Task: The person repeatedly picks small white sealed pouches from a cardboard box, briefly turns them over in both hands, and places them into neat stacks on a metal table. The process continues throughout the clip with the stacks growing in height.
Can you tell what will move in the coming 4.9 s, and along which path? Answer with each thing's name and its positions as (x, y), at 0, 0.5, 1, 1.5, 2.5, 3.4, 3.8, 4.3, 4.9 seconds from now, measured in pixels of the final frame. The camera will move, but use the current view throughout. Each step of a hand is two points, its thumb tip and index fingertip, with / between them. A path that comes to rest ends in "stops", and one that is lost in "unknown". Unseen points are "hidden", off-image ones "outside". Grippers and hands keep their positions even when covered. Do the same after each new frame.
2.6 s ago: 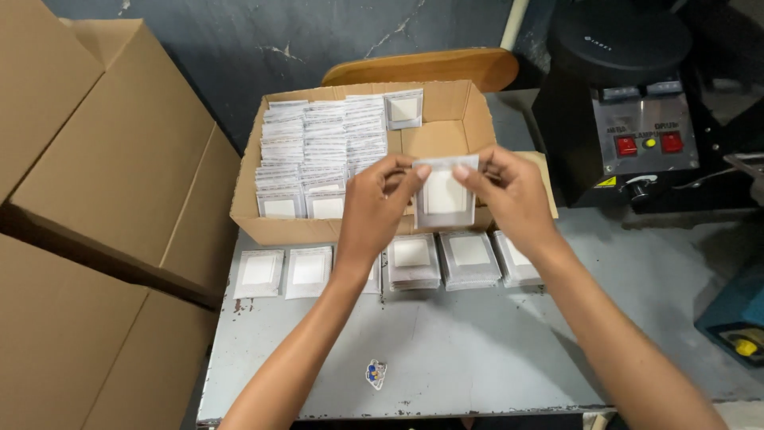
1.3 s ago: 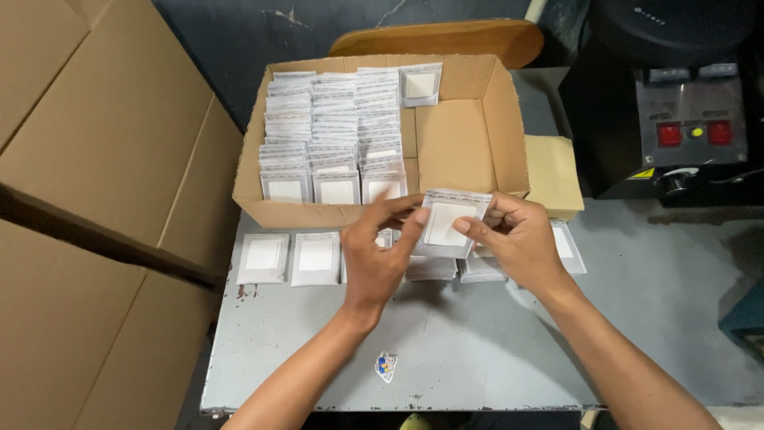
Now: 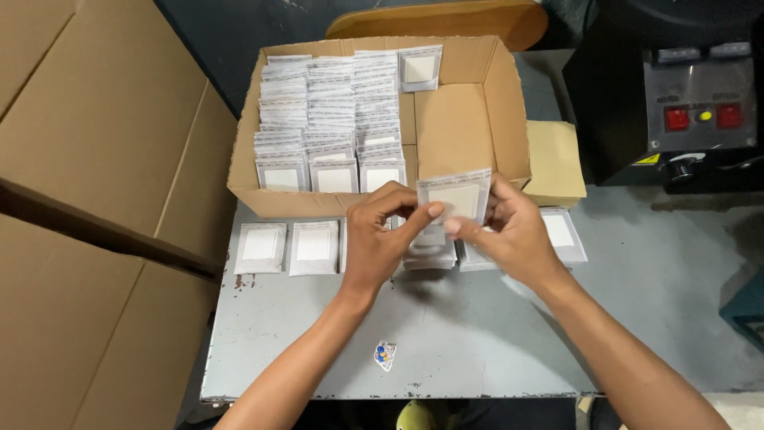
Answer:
white sealed pouch: (455, 203) (443, 192) (448, 201) (473, 174) (455, 211) (465, 216) (470, 221) (442, 190) (437, 207)
left hand: (443, 206)/(432, 210) (420, 190)/(418, 215) (428, 194)/(423, 219) (441, 203)/(441, 218) (437, 208)/(428, 232) (457, 219)/(449, 216) (457, 226)/(452, 221) (439, 206)/(425, 194) (414, 192)/(395, 157)
right hand: (444, 226)/(455, 194) (467, 199)/(442, 203) (487, 185)/(469, 185) (475, 181)/(477, 182) (486, 202)/(470, 193) (474, 197)/(492, 150) (472, 197)/(492, 154) (473, 188)/(495, 150) (467, 205)/(468, 157)

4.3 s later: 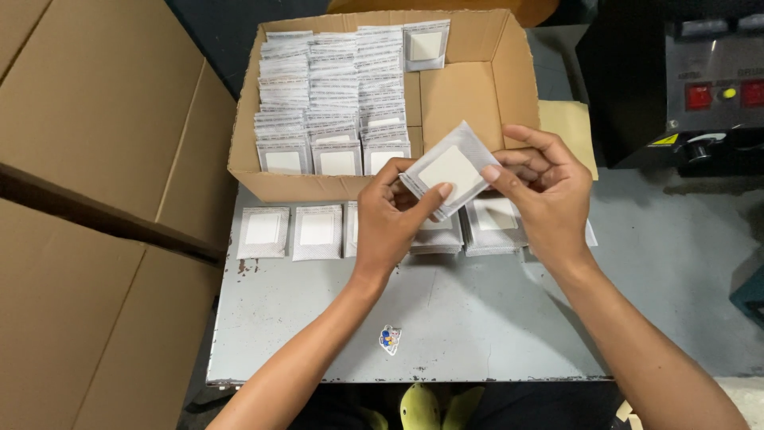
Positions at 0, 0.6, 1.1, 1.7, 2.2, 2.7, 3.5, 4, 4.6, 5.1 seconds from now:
white sealed pouch: (451, 172) (446, 189) (454, 178) (458, 160) (463, 161) (474, 162) (469, 156) (469, 156) (472, 186) (463, 187)
left hand: (448, 188)/(433, 176) (422, 173)/(402, 137) (431, 178)/(410, 132) (451, 191)/(418, 133) (456, 197)/(435, 161) (452, 186)/(444, 201) (451, 183)/(440, 194) (463, 197)/(451, 216) (473, 218)/(464, 209) (459, 197)/(450, 201)
right hand: (483, 169)/(507, 129) (477, 187)/(478, 137) (473, 190)/(485, 133) (460, 200)/(494, 117) (472, 179)/(484, 153) (461, 198)/(464, 167) (465, 192)/(477, 143) (469, 193)/(490, 125) (481, 175)/(491, 164) (484, 171)/(491, 163)

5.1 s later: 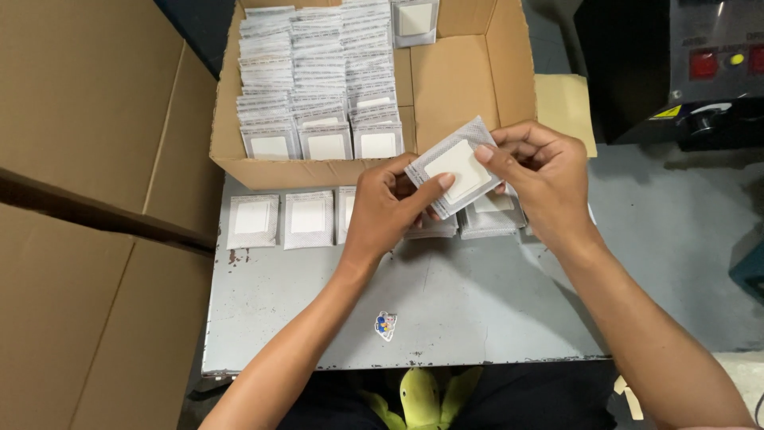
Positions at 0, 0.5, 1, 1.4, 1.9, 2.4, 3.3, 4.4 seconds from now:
white sealed pouch: (456, 168) (508, 112) (577, 178) (559, 199) (553, 199) (577, 197) stops
white sealed pouch: (414, 20) (414, 20) (414, 20) (414, 20) (414, 20) (414, 20) (412, 17) (451, 145)
left hand: (452, 179)/(443, 183) (427, 160)/(442, 180) (481, 236)/(475, 207) (488, 243)/(480, 214) (489, 242)/(479, 213) (420, 155)/(421, 146) (393, 62)/(391, 58) (438, 107)/(432, 108)
right hand: (478, 151)/(485, 142) (527, 133)/(539, 80) (613, 178)/(603, 171) (574, 205)/(576, 189) (571, 205)/(574, 192) (571, 162)/(572, 154) outside (458, 120)/(460, 112)

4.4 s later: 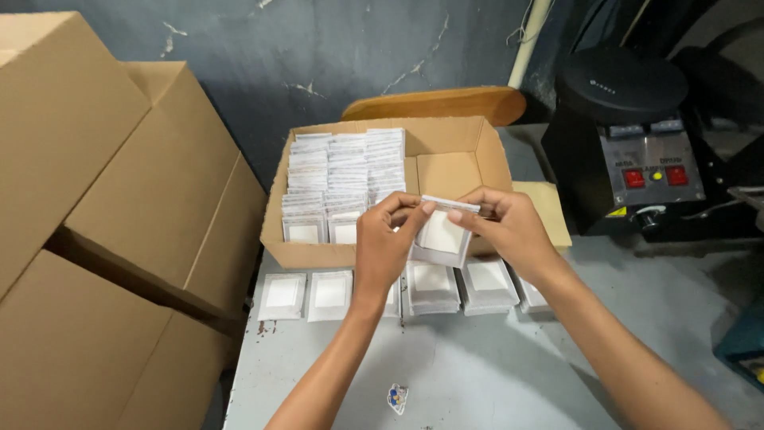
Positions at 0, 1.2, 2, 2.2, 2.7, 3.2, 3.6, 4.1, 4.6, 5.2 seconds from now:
white sealed pouch: (444, 232) (456, 227) (437, 228) (443, 237) (455, 234) (446, 236) (459, 269) (461, 249) (439, 236) (459, 251)
left hand: (434, 207)/(430, 207) (445, 241)/(442, 255) (436, 233)/(427, 246) (444, 242)/(435, 251) (439, 243)/(437, 269) (434, 242)/(432, 262) (458, 253)/(459, 266) (448, 246)/(440, 252) (452, 255)/(429, 242) (462, 264)/(446, 263)
right hand: (449, 215)/(450, 210) (460, 244)/(466, 240) (458, 241)/(450, 258) (474, 232)/(464, 241) (460, 241)/(468, 245) (472, 234)/(462, 245) (453, 275)/(441, 235) (451, 262)/(462, 252) (456, 245)/(465, 229) (469, 237)/(480, 214)

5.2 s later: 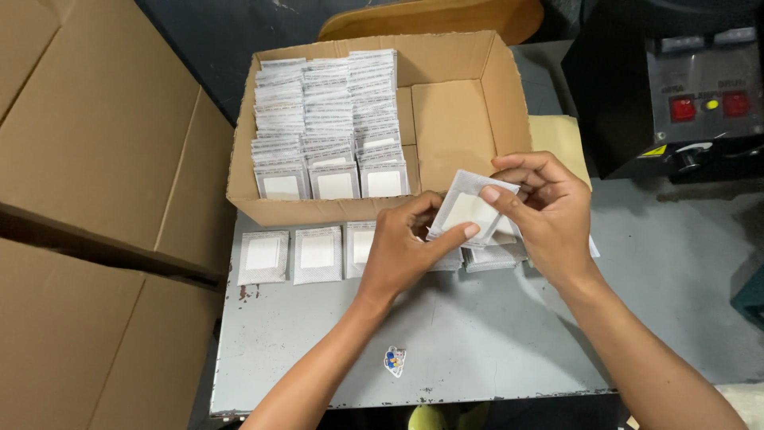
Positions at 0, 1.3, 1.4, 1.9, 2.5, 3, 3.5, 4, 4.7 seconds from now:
white sealed pouch: (473, 213) (462, 200) (455, 194) (442, 190) (447, 183) (528, 147) (550, 203) (557, 227) (556, 229)
left hand: (475, 227)/(455, 225) (461, 215)/(436, 181) (451, 207)/(424, 168) (451, 207)/(399, 148) (455, 217)/(397, 142) (457, 215)/(444, 177) (472, 249)/(476, 229) (481, 252)/(480, 233) (494, 257)/(486, 232)
right hand: (484, 192)/(498, 161) (487, 180)/(501, 156) (490, 179)/(504, 152) (463, 216)/(464, 173) (474, 195)/(489, 155) (546, 155)/(549, 146) (577, 205)/(565, 193) (576, 231)/(566, 215) (578, 228)/(577, 211)

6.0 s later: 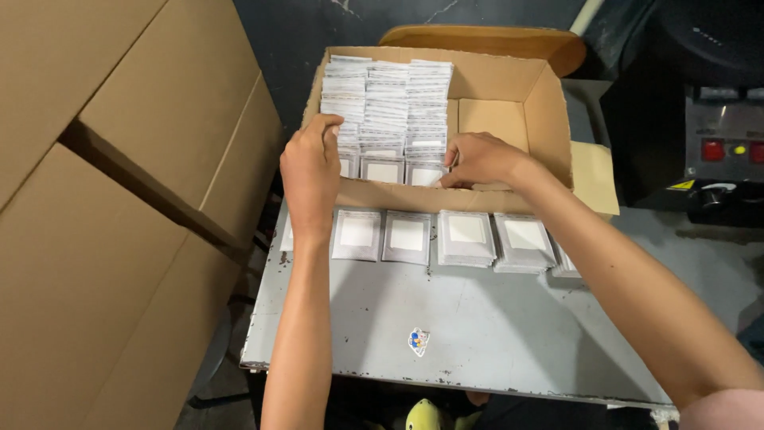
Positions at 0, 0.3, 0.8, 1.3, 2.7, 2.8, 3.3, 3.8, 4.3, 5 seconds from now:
white sealed pouch: (426, 176) (421, 174) (424, 173) (434, 158) (474, 208) (473, 209) (476, 210) (479, 209) (502, 201) (476, 201)
left hand: (331, 134)/(341, 124) (375, 149)/(375, 139) (392, 152)/(392, 150) (393, 152)/(391, 147) (466, 187)/(462, 189) (467, 191)/(461, 194) (479, 210)/(469, 207) (471, 212)/(460, 214) (476, 220)/(469, 220) (462, 204)/(454, 209)
right hand: (441, 193)/(449, 173) (430, 187)/(433, 170) (444, 182)/(433, 171) (442, 162)/(444, 134) (483, 188)/(486, 182) (479, 195)/(481, 182) (479, 192)/(482, 186) (476, 198)/(482, 175) (499, 173)/(509, 179) (471, 196)/(493, 164)

